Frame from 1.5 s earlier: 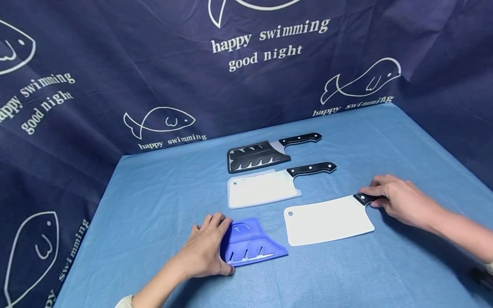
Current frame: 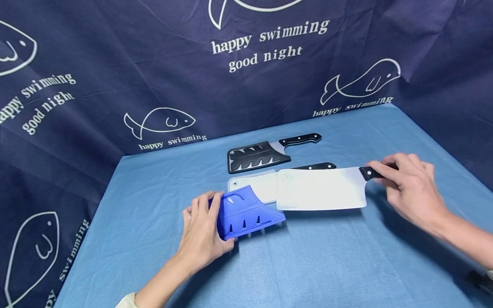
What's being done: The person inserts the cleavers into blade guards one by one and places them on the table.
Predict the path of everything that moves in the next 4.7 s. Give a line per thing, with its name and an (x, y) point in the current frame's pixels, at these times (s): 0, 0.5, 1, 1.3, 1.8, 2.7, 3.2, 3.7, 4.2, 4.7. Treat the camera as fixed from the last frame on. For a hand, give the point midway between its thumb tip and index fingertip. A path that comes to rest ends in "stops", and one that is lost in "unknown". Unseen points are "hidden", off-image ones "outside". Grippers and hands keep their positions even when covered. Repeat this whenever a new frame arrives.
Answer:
blue plastic blade guard: (244, 213) (246, 213) (246, 213) (244, 213) (246, 216) (247, 218) (254, 215) (263, 220) (264, 216) (262, 214)
steel cleaver with black handle: (337, 187) (336, 190) (338, 189) (340, 190) (340, 192) (340, 194) (329, 196) (323, 202) (322, 201) (319, 199)
left hand: (233, 217) (235, 216) (235, 216) (233, 216) (235, 219) (236, 221) (244, 217) (248, 220) stops
right hand: (383, 173) (380, 173) (384, 173) (387, 174) (390, 175) (388, 178) (377, 178) (369, 179) (365, 183) (364, 179)

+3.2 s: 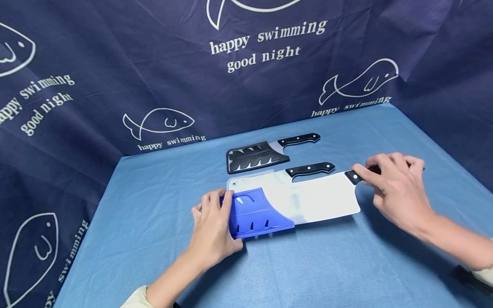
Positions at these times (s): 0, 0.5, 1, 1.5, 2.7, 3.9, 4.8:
blue plastic blade guard: (253, 215) (261, 219) (263, 216) (260, 214) (280, 219) (280, 221) (284, 235)
steel cleaver with black handle: (327, 196) (321, 201) (320, 200) (317, 198) (296, 212) (295, 214) (298, 227)
left hand: (242, 217) (247, 220) (249, 218) (249, 219) (267, 222) (272, 224) (276, 237)
right hand: (374, 178) (367, 178) (364, 182) (362, 179) (330, 194) (320, 198) (321, 212)

